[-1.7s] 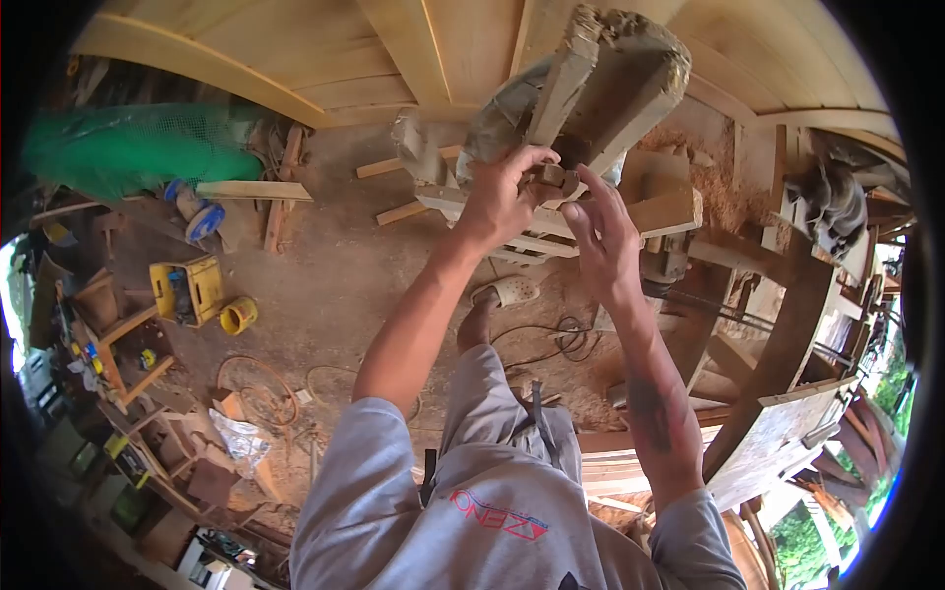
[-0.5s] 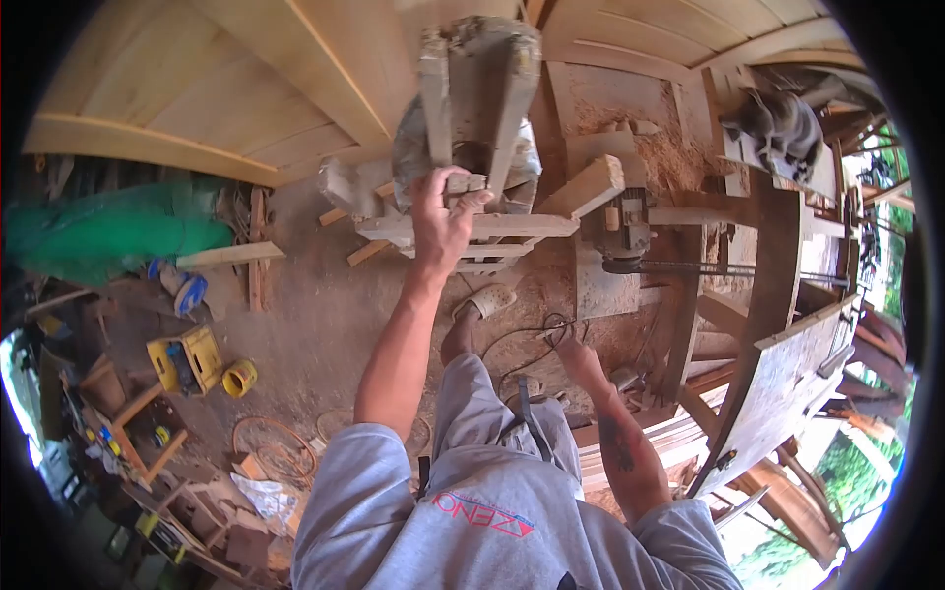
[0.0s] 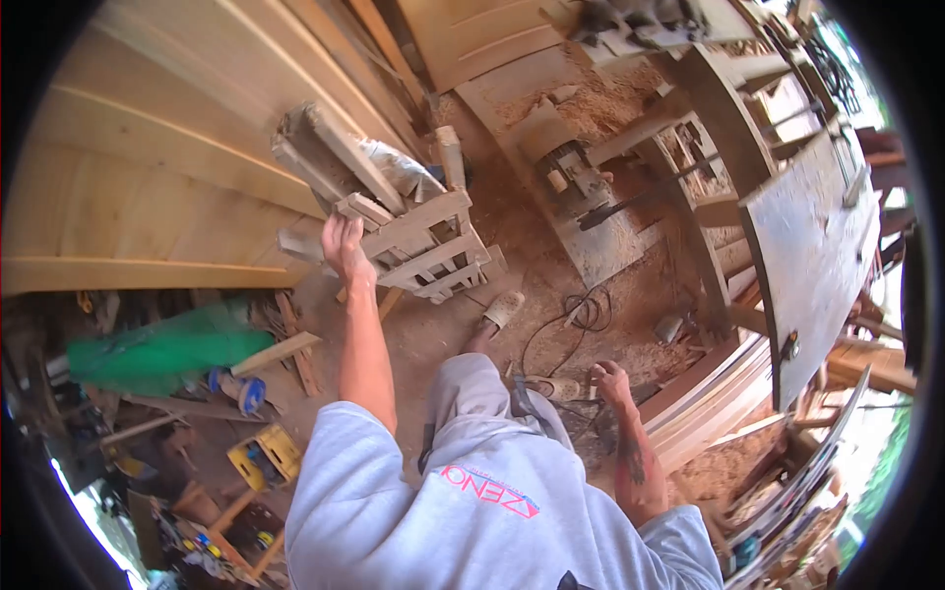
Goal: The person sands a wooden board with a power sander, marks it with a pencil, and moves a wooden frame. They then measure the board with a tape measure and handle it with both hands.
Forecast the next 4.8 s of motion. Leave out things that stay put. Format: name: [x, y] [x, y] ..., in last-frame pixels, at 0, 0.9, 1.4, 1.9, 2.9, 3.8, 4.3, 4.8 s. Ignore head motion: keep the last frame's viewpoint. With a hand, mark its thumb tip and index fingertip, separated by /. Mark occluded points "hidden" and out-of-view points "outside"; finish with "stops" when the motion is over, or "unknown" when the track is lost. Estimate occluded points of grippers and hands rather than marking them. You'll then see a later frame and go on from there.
yellow and black tape measure: [790, 345] [790, 345] [790, 345] [779, 346] hidden [820, 343] [825, 336] [822, 335]
slatted wooden frame: [413, 243] [444, 251] stops
left hand: [363, 217]/[347, 212] [529, 370]/[521, 354] [604, 359]/[596, 346] [709, 306]/[704, 297] [791, 335]/[798, 319] stops
right hand: [594, 367]/[596, 362] [644, 457]/[642, 454] [786, 388]/[802, 384] [777, 350]/[785, 343] [645, 511]/[627, 517] [815, 348]/[820, 336] [817, 345]/[825, 321] [816, 349]/[820, 324]

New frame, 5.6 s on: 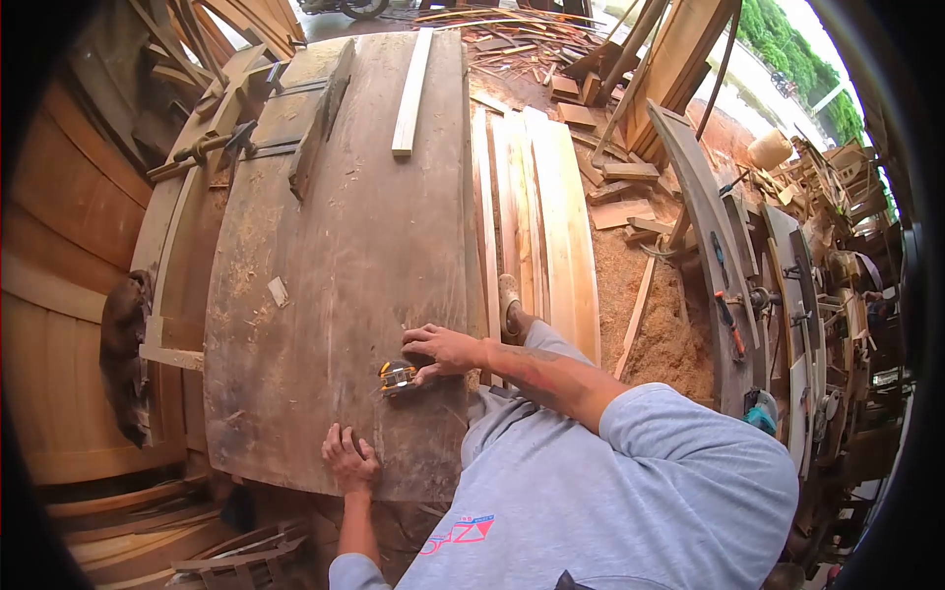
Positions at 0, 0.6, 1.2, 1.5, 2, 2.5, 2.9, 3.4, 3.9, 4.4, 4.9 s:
long pale wooden board: [413, 88] [413, 88] [413, 88] [413, 88] [417, 72] [419, 71] [416, 69] [424, 39] stops
left hand: [362, 441]/[346, 426] [362, 443]/[345, 427] [418, 312]/[406, 303] [423, 156]/[393, 156] [408, 157]/[380, 160] [406, 161]/[379, 160] [406, 146]/[379, 154] [413, 96]/[406, 99] [411, 97]/[403, 98] [408, 55]/[415, 67] [414, 47]/[425, 68]
right hand: [420, 381]/[405, 348] [423, 374]/[408, 346] [550, 273]/[550, 269] [594, 241]/[595, 239] [635, 246]/[638, 249] [656, 319]/[661, 327] [635, 157]/[638, 158] [437, 32]/[415, 30] [422, 45]/[409, 50] [435, 31]/[411, 30] [445, 13]/[435, 13]

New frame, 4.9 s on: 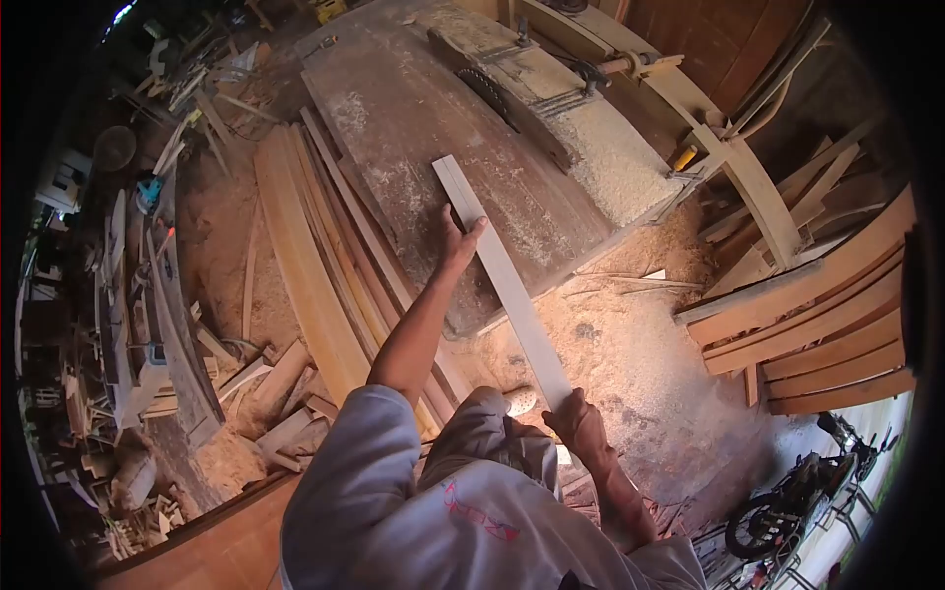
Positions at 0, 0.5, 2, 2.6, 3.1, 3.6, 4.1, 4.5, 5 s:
long pale wooden board: [502, 276] [451, 383] outside [411, 583] [325, 549] [283, 513] [276, 524] [259, 524] [276, 516]
left hand: [485, 219]/[446, 205] [482, 400]/[459, 385] outside outside/[373, 588] [302, 547]/[301, 538] [239, 497]/[250, 485] [230, 509]/[232, 501] [221, 515]/[222, 509] [270, 503]/[273, 503]
right hand: [546, 413]/[569, 403] [454, 475]/[470, 443] [386, 546]/[383, 536] [480, 534]/[483, 508] [403, 553]/[402, 526] [393, 555]/[395, 530] [393, 527]/[410, 514] [357, 518]/[376, 511] [266, 522]/[278, 513]

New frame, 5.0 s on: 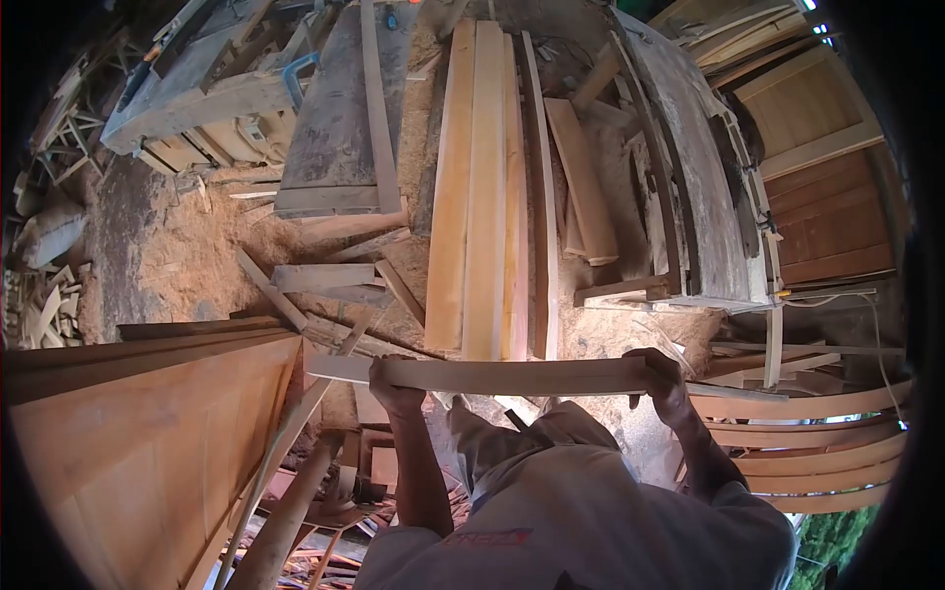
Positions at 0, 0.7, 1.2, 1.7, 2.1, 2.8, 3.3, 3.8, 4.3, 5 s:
long pale wooden board: [480, 378] [480, 357] [562, 282] [620, 249] [589, 243] [622, 218] [699, 251] [704, 237] stops
left hand: [377, 357]/[389, 359] [371, 325]/[379, 324] [468, 276]/[480, 275] [518, 199]/[531, 200] [510, 179]/[521, 180] [621, 137]/[619, 142] [711, 218]/[696, 222] [669, 229]/[659, 240] [487, 362]/[482, 361] [552, 301]/[546, 312]
right hand: [636, 366]/[625, 361] [648, 367]/[637, 361] [687, 263]/[679, 244] [720, 262]/[712, 238] [702, 267]/[692, 251] [710, 306]/[697, 318] [722, 347]/[705, 361] [718, 311]/[699, 320] [730, 324]/[711, 326] [697, 326]/[708, 316]

